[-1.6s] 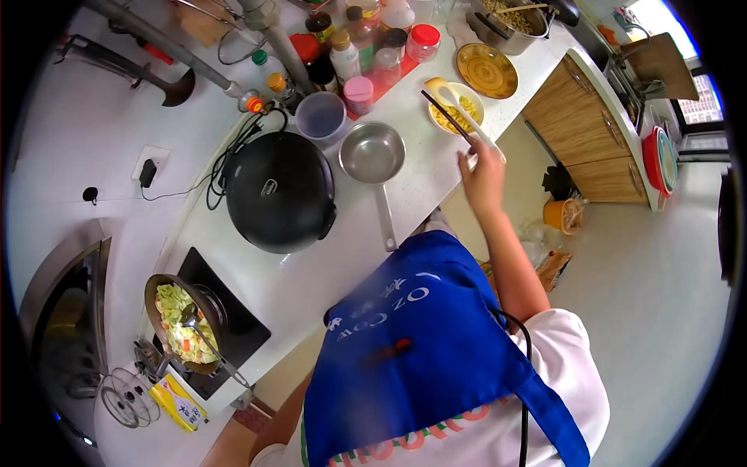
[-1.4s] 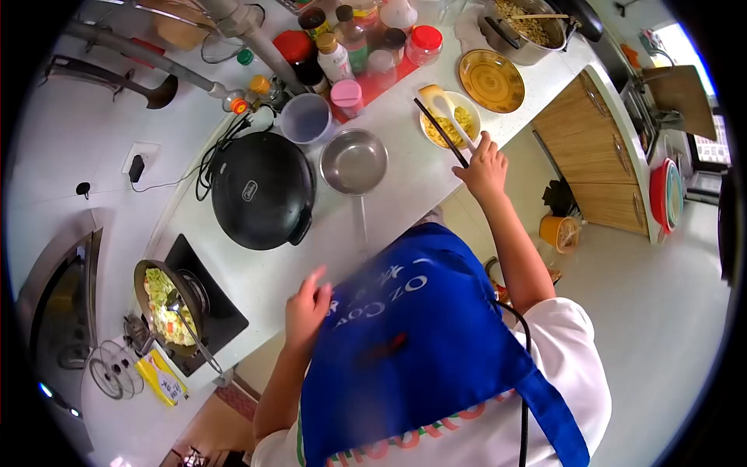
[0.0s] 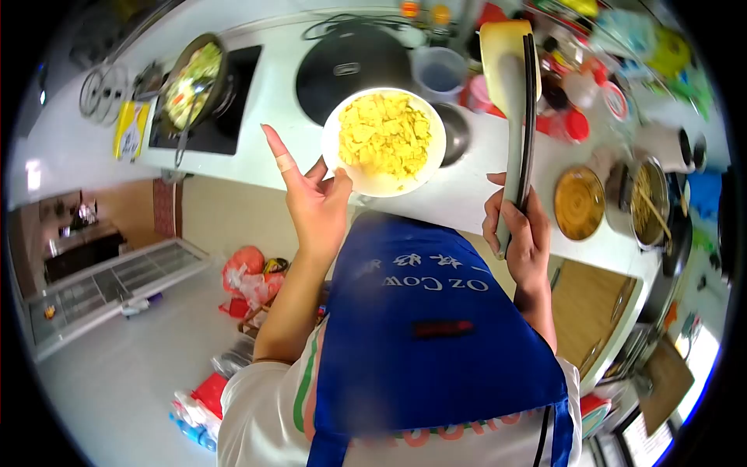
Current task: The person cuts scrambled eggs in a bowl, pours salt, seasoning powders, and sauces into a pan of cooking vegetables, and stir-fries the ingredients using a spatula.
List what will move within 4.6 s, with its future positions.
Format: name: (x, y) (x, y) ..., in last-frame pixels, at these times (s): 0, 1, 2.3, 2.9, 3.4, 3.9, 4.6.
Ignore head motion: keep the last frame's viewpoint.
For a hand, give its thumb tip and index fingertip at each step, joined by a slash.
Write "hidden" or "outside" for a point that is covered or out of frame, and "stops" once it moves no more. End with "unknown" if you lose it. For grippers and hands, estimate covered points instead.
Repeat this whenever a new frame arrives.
white bowl of scrambled eggs: (384, 141) (278, 140) (272, 141) stops
pair of black chopsticks: (528, 128) (267, 142) stops
yellow silicone spatula with pale handle: (511, 111) (272, 125) stops
green-labelled bottle with black cap: (535, 63) (535, 63) (535, 63) (533, 72) (596, 126) (534, 168) (523, 169)
white bottle with gold cap: (507, 61) (507, 61) (507, 61) (507, 61) (507, 61) (511, 63) (491, 136)
left hand: (342, 170)/(265, 134) (251, 156)/(231, 140) (257, 134)/(227, 116) (282, 154)/(250, 131) (403, 98)/(385, 51) (530, 62)/(528, 30) (508, 139)/(521, 88)
right hand: (510, 204)/(493, 179) (281, 161)/(278, 137) (317, 132)/(311, 111) (538, 58)/(557, 54) (632, 147)/(648, 149) (542, 150)/(558, 147) (571, 145)/(569, 137)

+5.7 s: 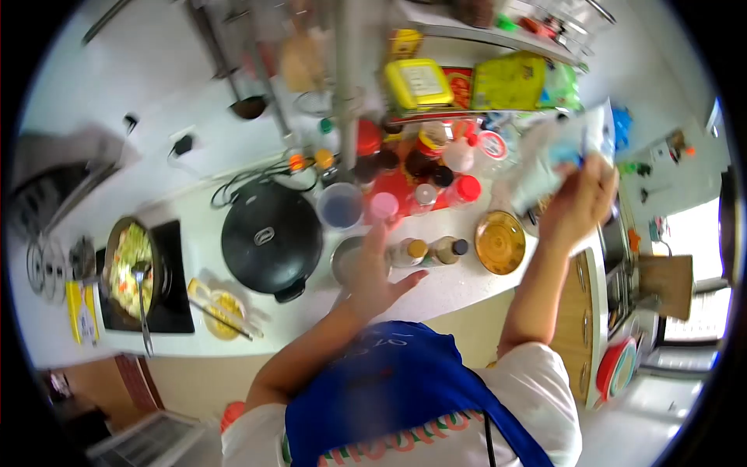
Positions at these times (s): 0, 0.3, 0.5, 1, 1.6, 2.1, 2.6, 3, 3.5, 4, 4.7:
metal wok spatula: (142, 306) (142, 306) (142, 306) (142, 306) (114, 319) (83, 317) (82, 311) stops
white plastic salt bag: (558, 158) (389, 273) (268, 304) (146, 343) (116, 264) (106, 246) (99, 245) (95, 247) (95, 259) (110, 283) (98, 269)
left hand: (423, 273)/(394, 216) (389, 315)/(336, 263) (288, 338)/(204, 315) (135, 369)/(101, 368) (114, 355)/(99, 342) (82, 351)/(66, 337) (79, 339)/(65, 321) (78, 332)/(65, 315) stops
right hand: (590, 159)/(586, 160) (404, 307)/(396, 298) (306, 358)/(301, 319) (142, 375)/(145, 340) (108, 287)/(118, 264) (98, 260)/(106, 245) (91, 259)/(99, 245) (86, 256)/(93, 244) (86, 271)/(95, 258) (102, 300)/(115, 287) (89, 282)/(99, 268)

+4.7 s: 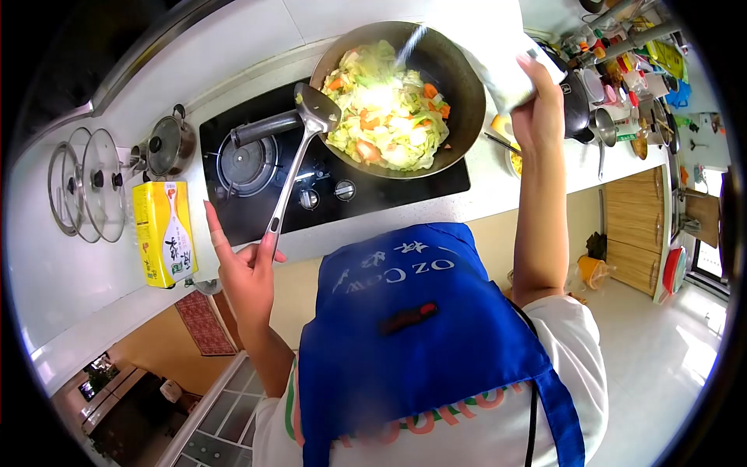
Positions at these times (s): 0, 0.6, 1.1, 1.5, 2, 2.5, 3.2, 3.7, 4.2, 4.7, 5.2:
metal wok spatula: (298, 160) (333, 127) (406, 121) (413, 137) (467, 108) (462, 137) stops
white plastic salt bag: (493, 49) (550, 81) (629, 158) (670, 161) (688, 149) (683, 125) (687, 87) (663, 49) (666, 57) stops
yellow seasoning powder bag: (663, 58) (663, 58) (663, 58) (663, 58) (663, 58) (663, 58) (663, 58) (663, 58) (663, 57) (694, 104) (637, 100)
left hand: (268, 235)/(209, 208) (306, 185)/(254, 144) (418, 146)/(384, 107) (497, 168)/(464, 135) (574, 144)/(586, 113) (687, 140)/(668, 89) (666, 122)/(648, 76) (636, 129)/(619, 90) (640, 134)/(623, 95) (654, 136)/(641, 94) (670, 130)/(633, 82)
right hand: (524, 58)/(514, 47) (566, 103)/(546, 82) (638, 173)/(621, 144) (669, 174)/(664, 151) (687, 168)/(678, 143) (684, 146)/(676, 123) (688, 92)/(682, 86) (662, 50)/(663, 47) (686, 79)/(687, 83) unknown

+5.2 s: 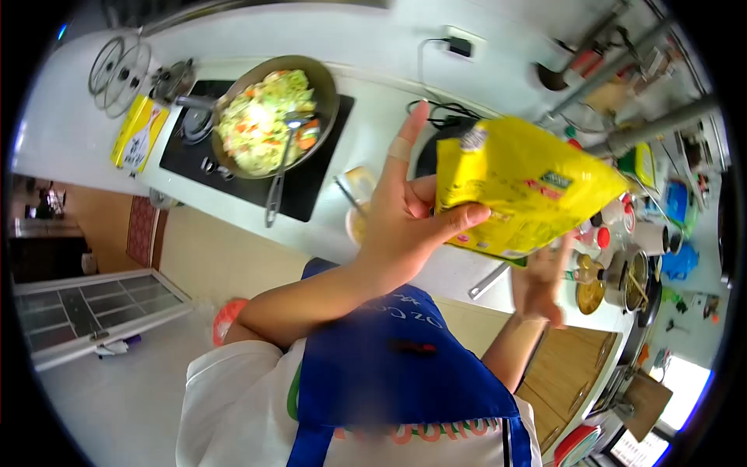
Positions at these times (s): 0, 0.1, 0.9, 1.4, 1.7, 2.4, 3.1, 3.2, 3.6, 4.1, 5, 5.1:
yellow seasoning powder bag: (522, 189) (484, 158) (267, 52) (262, 56) (259, 64) (288, 64) (267, 115) (364, 196) (640, 282) (667, 207) (673, 201) (673, 201)
left hand: (486, 212)/(417, 116) (438, 193)/(372, 113) (137, 181)/(128, 179) (142, 163)/(130, 157) (146, 156)/(135, 147) (150, 151)/(137, 141) (218, 145)/(186, 83) (284, 177)/(243, 77) (536, 271)/(525, 172) (516, 248)/(490, 191) (505, 239)/(474, 192) (510, 239)/(477, 191)
right hand: (571, 299)/(559, 211) (498, 293)/(504, 206) (269, 69)/(280, 63) (269, 67)/(283, 60) (267, 80)/(279, 74) (291, 87)/(319, 75) (275, 200)/(313, 139) (369, 260)/(415, 166) (634, 298)/(641, 282) (664, 199)/(665, 198) (592, 228)/(591, 205) (595, 227)/(596, 205)

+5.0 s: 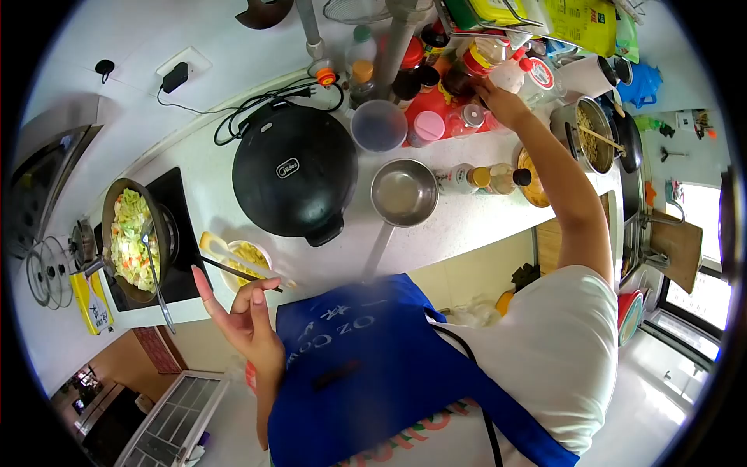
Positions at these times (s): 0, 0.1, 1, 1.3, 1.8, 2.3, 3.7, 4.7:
small spice jar with black lid: (491, 105) (487, 101) (501, 108) (483, 107) (480, 108) stops
white-labelled spice shaker with black flip lid: (404, 89) (404, 89) (404, 89) (404, 89) (402, 87) (335, 263) (83, 315) (90, 252)
left hand: (256, 290)/(200, 269) (258, 291)/(199, 268) (302, 302)/(225, 255) (284, 294)/(219, 264) (300, 270)/(237, 234) (355, 305)/(259, 225) (106, 333)/(97, 311) (98, 326)/(91, 325)
right hand: (493, 111)/(474, 86) (494, 108)/(479, 82) (513, 118)/(504, 87) (493, 115)/(481, 90) (406, 102)/(400, 74) (335, 301)/(344, 216) (96, 334)/(73, 294) (98, 259)/(82, 239)

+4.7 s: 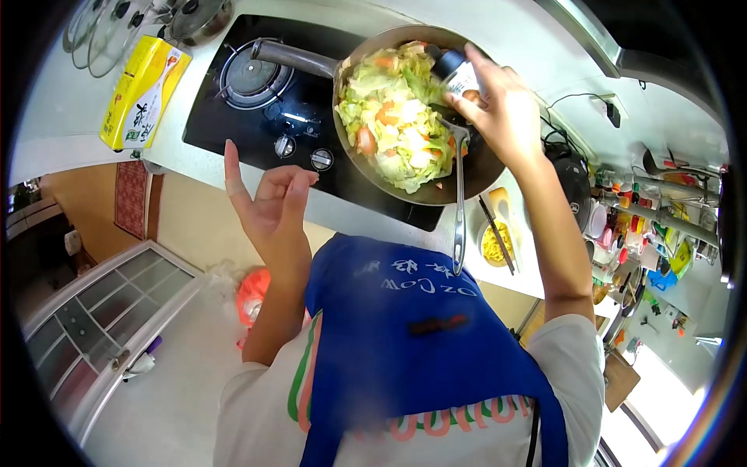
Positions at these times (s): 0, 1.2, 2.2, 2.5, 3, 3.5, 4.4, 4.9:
white bottle with gold cap: (603, 274) (603, 274) (603, 274) (603, 274) (603, 274) (608, 278) (531, 313) (470, 198)
white-labelled spice shaker with black flip lid: (460, 76) (532, 138) (648, 309) (650, 263) (621, 223) (632, 238) hidden hidden
left hand: (301, 176)/(231, 146) (316, 194)/(249, 154) (582, 287)/(586, 248) (605, 301)/(615, 276) (602, 304)/(607, 287) (607, 302)/(612, 273) (515, 333)/(566, 287) (483, 250)/(400, 158)
right hand: (454, 96)/(469, 48) (505, 151)/(553, 106) (637, 302)/(656, 308) (641, 264)/(654, 255) (617, 225)/(626, 212) (622, 287)/(625, 286) (572, 345)/(606, 332) (525, 271)/(597, 177)

